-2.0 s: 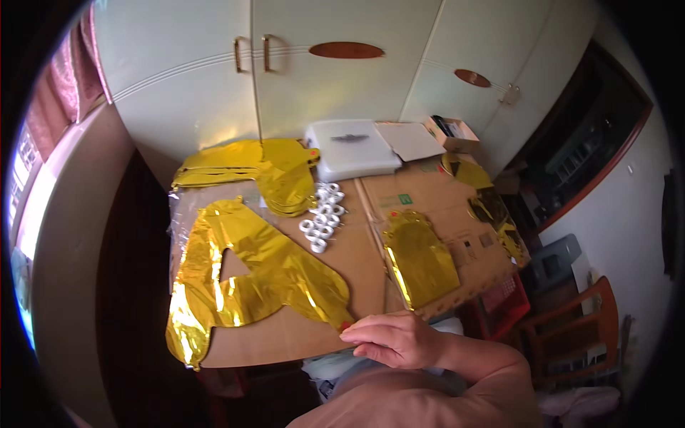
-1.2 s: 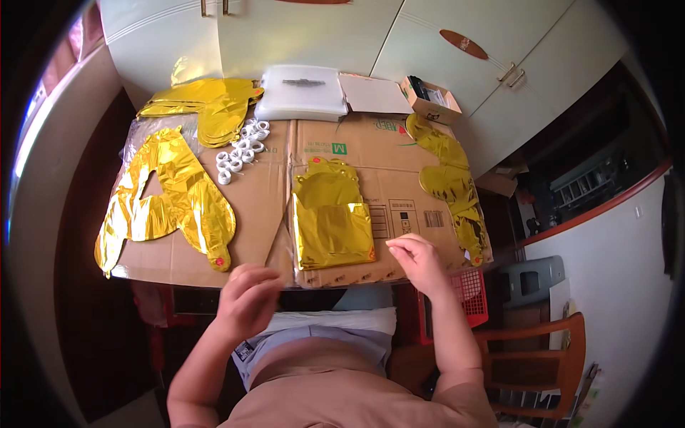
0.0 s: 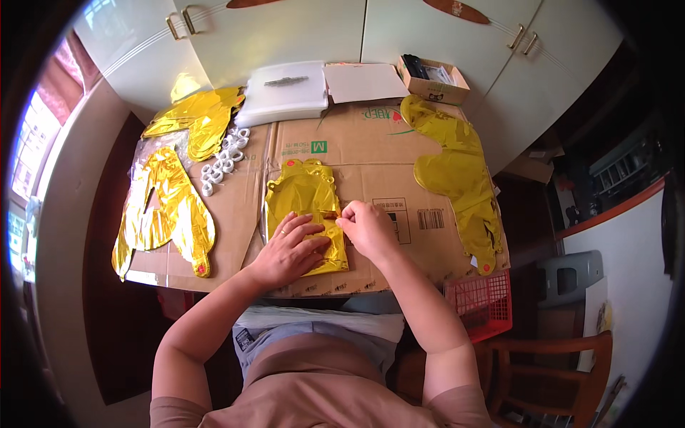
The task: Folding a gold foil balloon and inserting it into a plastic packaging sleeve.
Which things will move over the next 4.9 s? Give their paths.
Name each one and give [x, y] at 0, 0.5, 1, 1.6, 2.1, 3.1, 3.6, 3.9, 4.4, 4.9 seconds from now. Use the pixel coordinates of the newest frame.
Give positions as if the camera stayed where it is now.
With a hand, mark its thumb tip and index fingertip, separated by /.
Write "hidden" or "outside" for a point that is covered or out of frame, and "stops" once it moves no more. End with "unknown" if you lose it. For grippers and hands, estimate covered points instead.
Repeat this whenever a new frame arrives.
left hand: [321, 258]/[327, 238] [321, 256]/[328, 240] [322, 256]/[327, 240] [324, 258]/[328, 242] [317, 250]/[323, 239] [330, 240]/[343, 224] stops
right hand: [339, 220]/[347, 221] [339, 218]/[348, 219] [336, 216]/[342, 218] [350, 231]/[351, 222] [345, 256]/[341, 233] [345, 256]/[342, 234] [347, 259]/[345, 236] [349, 288]/[345, 269] [342, 284]/[335, 262] [345, 268]/[341, 255]

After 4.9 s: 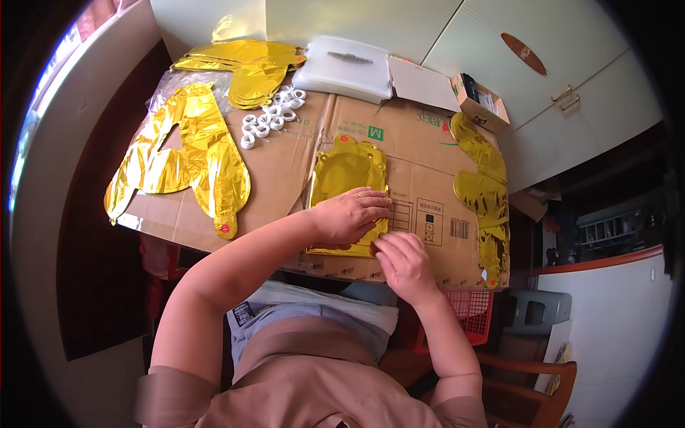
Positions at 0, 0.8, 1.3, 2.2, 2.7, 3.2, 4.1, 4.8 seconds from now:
folded gold foil balloon: [349, 193] [349, 194] [348, 194] [348, 201] [348, 202] [348, 210] [346, 227] [346, 239]
left hand: [372, 224]/[389, 214] [370, 224]/[388, 209] [364, 218]/[380, 207] [318, 243]/[326, 225] [317, 243]/[324, 223] [316, 262]/[325, 233] [307, 277]/[322, 271] [309, 283]/[319, 273]
right hand: [379, 257]/[379, 243] [375, 275]/[378, 253] [342, 278]/[344, 253] [385, 225]/[382, 214] [388, 232]/[382, 216] [387, 245]/[381, 225] [386, 275]/[379, 246] [381, 279]/[379, 267]

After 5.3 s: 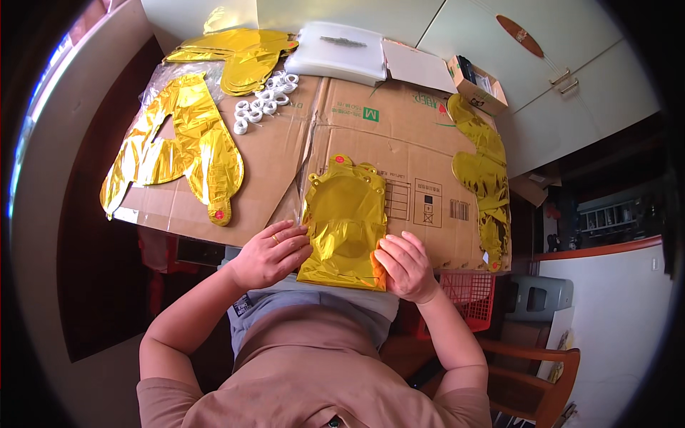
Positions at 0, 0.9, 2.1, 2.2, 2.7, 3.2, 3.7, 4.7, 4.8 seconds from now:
folded gold foil balloon: [345, 225] [345, 223] [346, 227] [346, 227] [348, 226] [350, 219] [351, 220] [359, 203] [357, 203]
left hand: [297, 260]/[310, 247] [301, 255]/[309, 244] [302, 253]/[309, 245] [303, 253]/[309, 245] [305, 250]/[309, 244] [304, 237]/[310, 228] [306, 236]/[310, 230] [307, 214]/[308, 181] [307, 213]/[308, 181]
right hand: [382, 263]/[379, 252] [384, 252]/[378, 241] [379, 250]/[369, 234] [379, 250]/[370, 233] [384, 247]/[382, 234] [381, 253]/[384, 237] [386, 246]/[387, 236] [385, 234]/[387, 235] [385, 234]/[386, 236]

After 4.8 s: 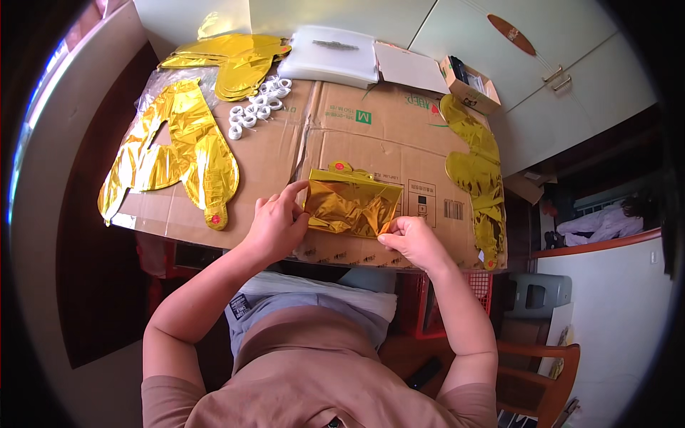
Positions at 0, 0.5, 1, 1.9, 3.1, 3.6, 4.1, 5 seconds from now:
folded gold foil balloon: [352, 205] [353, 205] [351, 207] [353, 216] [350, 216] [343, 218] stops
left hand: [303, 216]/[303, 185] [307, 227]/[306, 210] [302, 228]/[302, 195] [302, 234]/[300, 227] [301, 234]/[299, 222] [298, 239]/[296, 213] [309, 240]/[314, 207] [358, 258]/[360, 216]
right hand: [380, 236]/[382, 237] [382, 236]/[387, 243] [380, 245]/[386, 244] [379, 249]/[381, 249] [377, 251]/[382, 256] [378, 246]/[383, 256] [375, 242]/[383, 255] [381, 228]/[392, 214]

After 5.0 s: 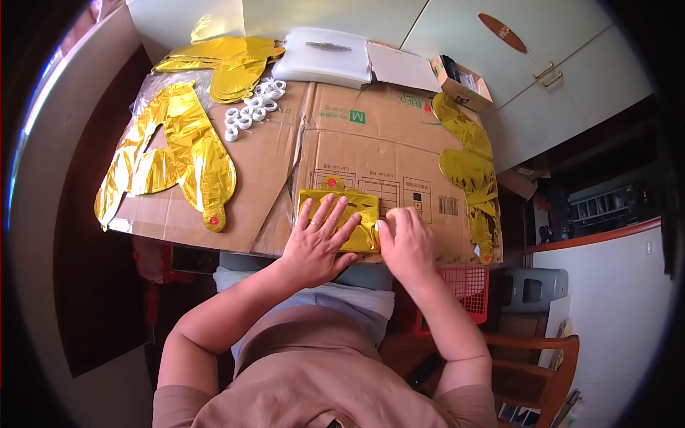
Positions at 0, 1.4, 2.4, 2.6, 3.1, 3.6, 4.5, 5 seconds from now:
folded gold foil balloon: [340, 220] [333, 219] [341, 222] [331, 224] [314, 231] [326, 257] [338, 266] [342, 266]
left hand: [355, 256]/[357, 214] [329, 241]/[312, 193] [331, 238]/[324, 194] [292, 239]/[296, 213] [297, 264]/[308, 266] [319, 270]/[328, 268] [323, 278]/[329, 277] [325, 277]/[331, 275]
right hand: [377, 225]/[388, 211] [347, 235]/[357, 197] [357, 241]/[364, 200] [368, 225]/[372, 188] [321, 246]/[317, 207] [335, 260]/[334, 222] [350, 257]/[343, 233] [355, 259]/[344, 246]

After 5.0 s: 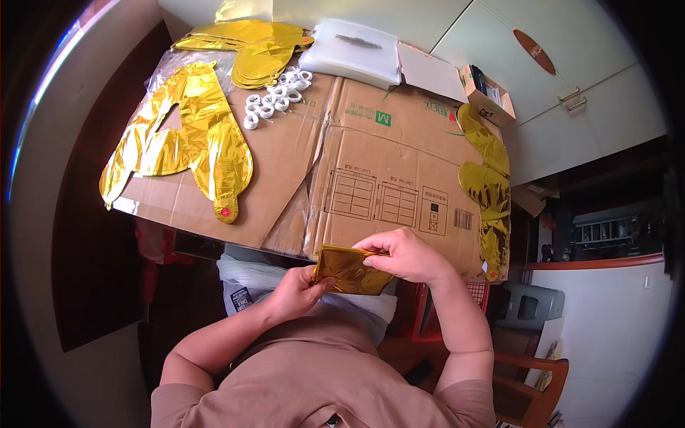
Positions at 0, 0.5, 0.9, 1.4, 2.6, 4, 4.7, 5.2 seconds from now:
folded gold foil balloon: [353, 271] [358, 279] [354, 286] [356, 285] [337, 320] [329, 343] [336, 305] [377, 226]
left hand: [333, 279]/[339, 277] [329, 290]/[339, 278] [326, 296]/[342, 282] [323, 298]/[339, 282] [314, 324]/[324, 315] [304, 359]/[319, 347] [317, 308]/[327, 304] [364, 212]/[370, 203]
right hand: [367, 264]/[357, 250] [383, 281]/[376, 248] [373, 293]/[371, 266] [380, 287]/[388, 233] [366, 328]/[354, 312] [340, 337]/[339, 323] [361, 317]/[361, 305] [398, 211]/[386, 209]

